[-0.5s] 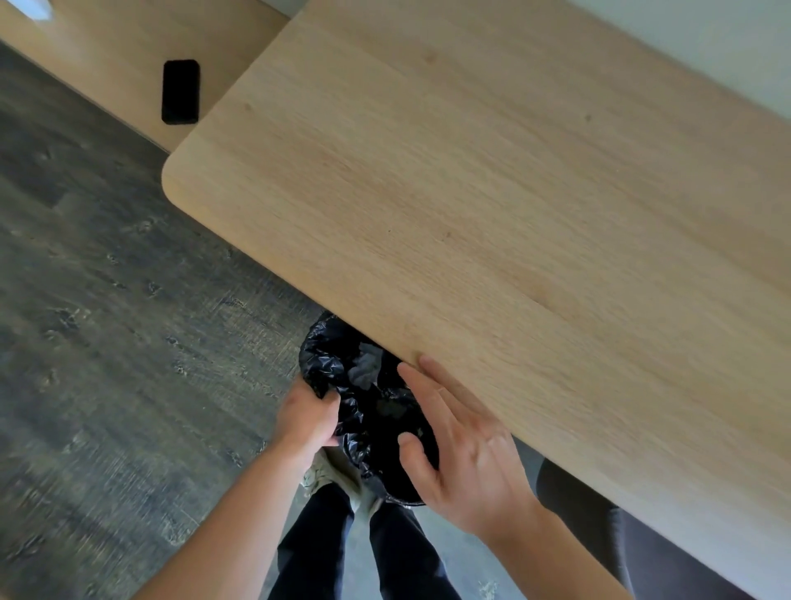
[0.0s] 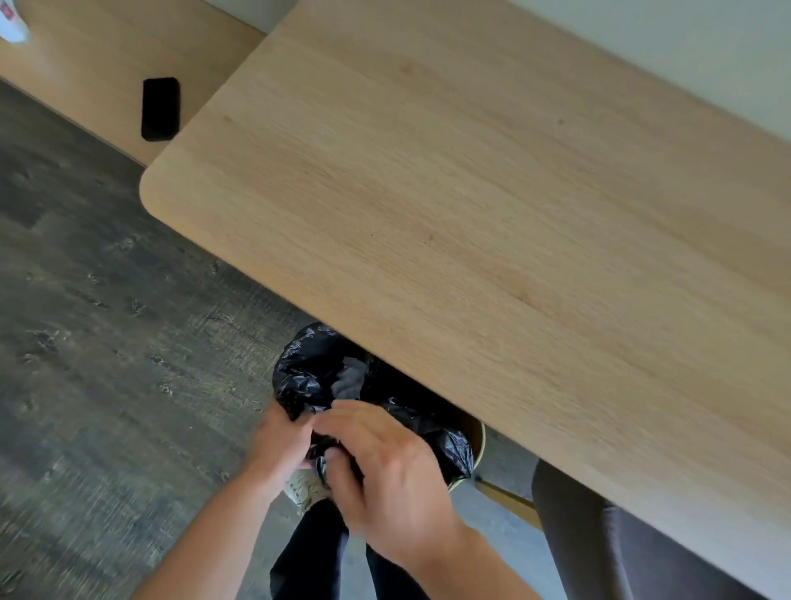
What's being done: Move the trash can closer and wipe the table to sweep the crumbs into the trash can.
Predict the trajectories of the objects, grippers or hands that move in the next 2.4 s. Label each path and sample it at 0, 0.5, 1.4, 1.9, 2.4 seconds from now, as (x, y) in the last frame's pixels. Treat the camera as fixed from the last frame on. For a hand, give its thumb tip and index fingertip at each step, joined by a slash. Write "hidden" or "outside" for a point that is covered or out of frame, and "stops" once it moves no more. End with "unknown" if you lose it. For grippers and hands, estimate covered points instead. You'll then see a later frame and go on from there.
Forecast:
pale yellow trash can with black liner: (377, 396) (310, 421) (282, 360) (281, 362) (250, 358)
left hand: (312, 407)/(306, 405) (253, 427)/(243, 420) (243, 365)/(239, 362) (232, 369)/(207, 374) (240, 358)/(249, 357)
right hand: (334, 445)/(317, 424) (284, 410)/(294, 437) (279, 388)/(278, 378) (281, 361)/(284, 348) (252, 350)/(239, 361)

